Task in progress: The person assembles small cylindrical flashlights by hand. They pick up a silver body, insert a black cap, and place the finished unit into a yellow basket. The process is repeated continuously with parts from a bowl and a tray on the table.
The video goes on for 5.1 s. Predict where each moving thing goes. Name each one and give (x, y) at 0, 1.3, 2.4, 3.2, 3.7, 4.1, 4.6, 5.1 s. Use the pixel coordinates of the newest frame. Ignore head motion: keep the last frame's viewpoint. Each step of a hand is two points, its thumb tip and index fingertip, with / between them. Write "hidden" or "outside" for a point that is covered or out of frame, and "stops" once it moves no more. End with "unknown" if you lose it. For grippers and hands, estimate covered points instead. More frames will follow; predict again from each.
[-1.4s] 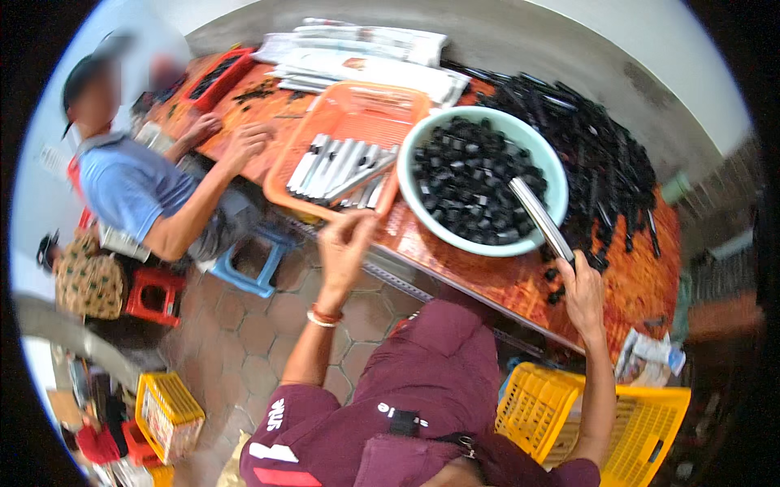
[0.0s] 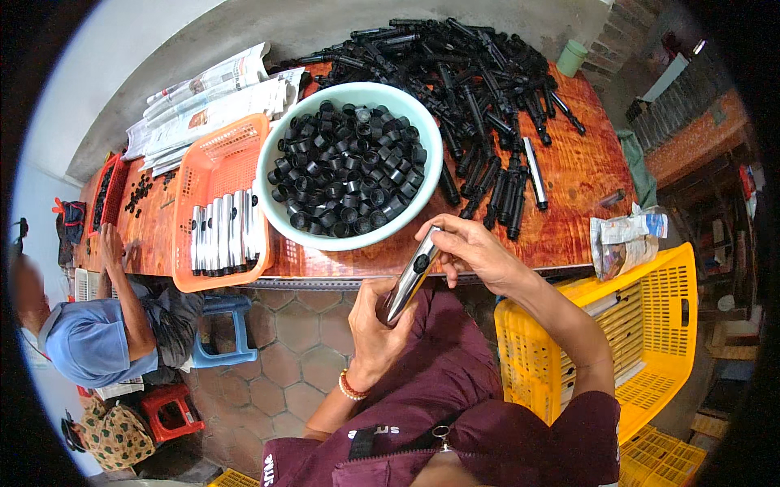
silver flashlight body: (411, 278) (418, 293) (408, 290) (443, 285) (440, 303) (434, 308) (455, 268) (476, 256)
small black switch button: hidden hidden hidden (171, 232) (188, 227) (197, 242) (220, 274) (422, 282)
left hand: (414, 303)/(394, 284) (415, 315)/(427, 299) (411, 312)/(420, 290) (156, 260)/(157, 253) (193, 228)/(191, 222) (175, 238)/(175, 231) (209, 276)/(214, 267) (413, 286)/(417, 268)
right hand: (434, 235)/(420, 238) (428, 237)/(414, 254) (413, 293)/(397, 279) (444, 287)/(434, 277) (443, 306)/(432, 298) (434, 314)/(424, 307) (446, 267)/(453, 263) (472, 256)/(462, 250)

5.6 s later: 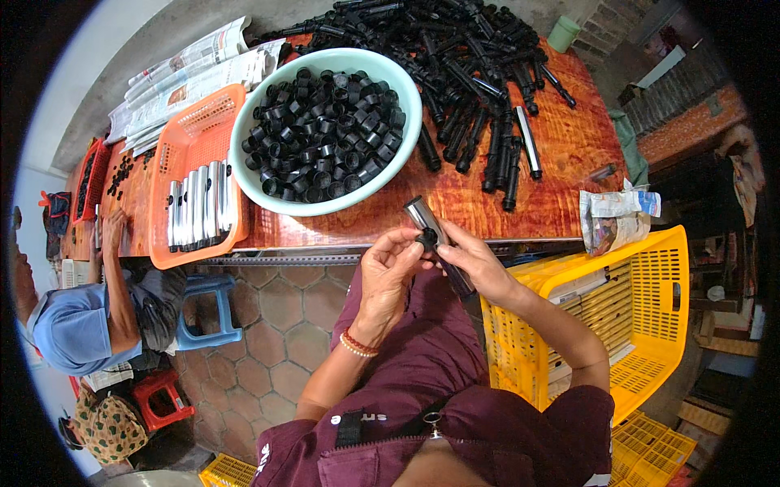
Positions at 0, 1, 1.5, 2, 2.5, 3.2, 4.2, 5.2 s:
left hand: (416, 245)/(416, 232) (417, 243)/(413, 237) (417, 243)/(403, 225) (424, 252)/(407, 211) (429, 254)/(416, 217) (416, 238)/(420, 225) (415, 238)/(424, 224) (424, 256)/(420, 233)
right hand: (439, 249)/(420, 223) (432, 251)/(427, 222) (430, 250)/(425, 223) (432, 254)/(428, 227) (435, 256)/(434, 238) (434, 252)/(430, 233) (436, 248)/(433, 248) (428, 258)/(433, 248)

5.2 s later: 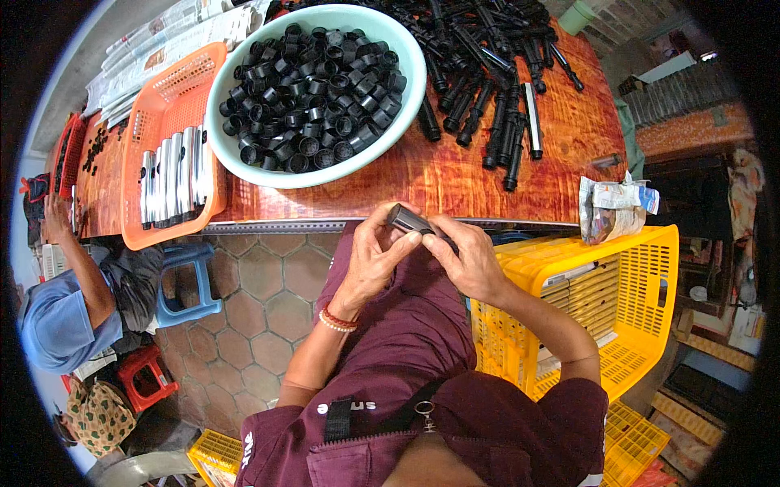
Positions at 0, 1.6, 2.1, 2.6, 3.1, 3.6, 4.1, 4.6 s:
silver flashlight body: (430, 236) (431, 234) (431, 238) (425, 243) (429, 243) (430, 186) (432, 186) (435, 192)
left hand: (420, 236)/(416, 209) (397, 221)/(412, 207) (405, 229)/(410, 216) (408, 251)/(406, 221) (412, 249)/(408, 225) (403, 195)/(405, 174) (403, 199)/(402, 182) (404, 206)/(407, 192)
right hand: (424, 238)/(429, 226) (431, 230)/(428, 247) (431, 232)/(422, 247) (421, 250)/(424, 233) (424, 250)/(430, 236) (419, 197)/(414, 169) (424, 194)/(418, 170) (424, 202)/(416, 179)

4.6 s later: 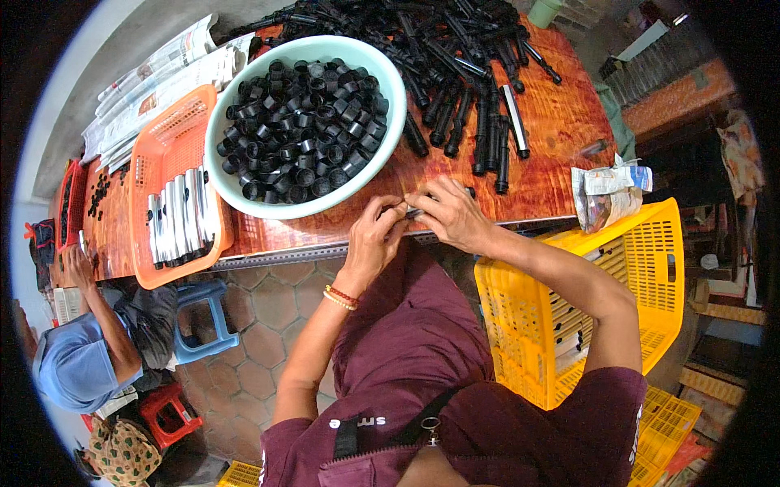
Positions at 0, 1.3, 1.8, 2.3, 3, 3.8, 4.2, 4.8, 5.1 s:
silver flashlight body: (430, 206) (432, 211) (430, 213) (435, 214) (434, 208) (431, 213) (426, 205) (431, 227) (431, 213)
left hand: (403, 222)/(403, 209) (402, 231)/(401, 216) (401, 236)/(394, 218) (399, 240)/(391, 227) (401, 238)/(394, 228) (397, 250)/(383, 243) (398, 232)/(382, 226) (397, 243)/(380, 230) (395, 228)/(382, 217)
right hand: (422, 216)/(410, 195) (402, 201)/(408, 200) (397, 206)/(401, 203) (401, 214)/(405, 206) (393, 197)/(402, 195) (376, 217)/(382, 206) (380, 189)/(392, 188) (400, 215)/(412, 218) (400, 197)/(410, 198)

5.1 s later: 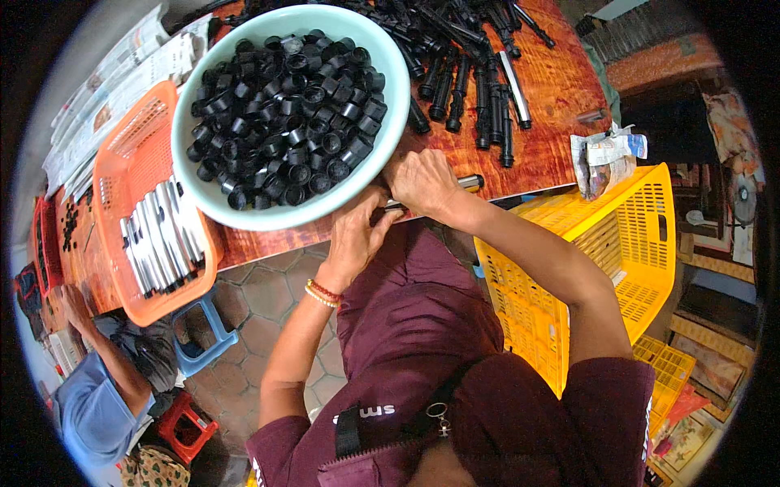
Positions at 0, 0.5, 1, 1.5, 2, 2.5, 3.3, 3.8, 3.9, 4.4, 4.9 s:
silver flashlight body: (435, 194) (434, 192) (434, 181) (437, 163) (453, 172) (453, 176) (457, 173) (444, 184) (443, 183) (388, 176) (384, 182)
left hand: (399, 215)/(384, 204) (397, 204)/(381, 194) (398, 194)/(382, 187) (384, 175)/(375, 158) (422, 163)/(428, 143) (446, 169)/(442, 145) (471, 163)/(449, 142) (436, 153)/(427, 132) (436, 152)/(423, 126) (333, 134)/(358, 108) (319, 152)/(340, 128)
right hand: (398, 178)/(409, 178) (397, 166)/(406, 169) (416, 175)/(414, 150) (443, 175)/(428, 151) (465, 171)/(439, 167) (466, 183)/(436, 171) (474, 167)/(436, 163) (462, 178)/(432, 184) (462, 179)/(430, 182) (470, 215)/(450, 211) (447, 231)/(454, 224)

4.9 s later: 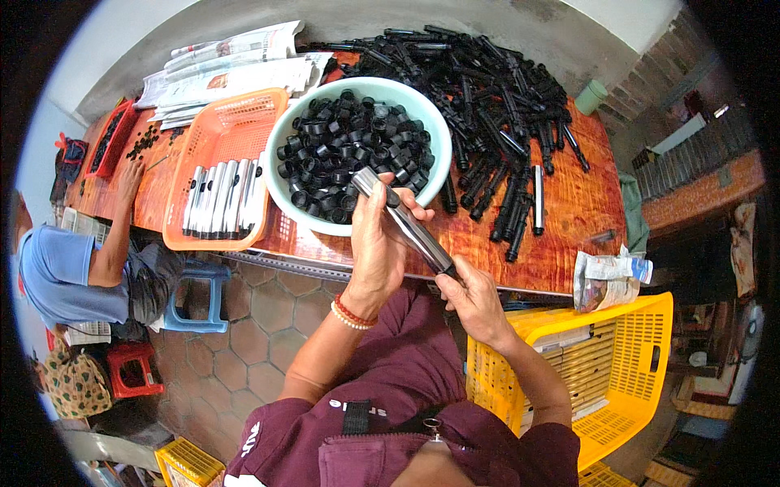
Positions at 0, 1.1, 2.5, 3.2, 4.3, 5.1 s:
left hand: (371, 184)/(390, 176) (391, 195)/(388, 187) (390, 190)/(386, 197) (389, 194)/(396, 201) (391, 196)/(397, 203) (381, 194)/(386, 207)
right hand: (437, 278)/(446, 279) (426, 286)/(443, 281) (460, 250)/(455, 286) (467, 242)/(467, 282) (468, 242)/(468, 281) (439, 275)/(453, 274)

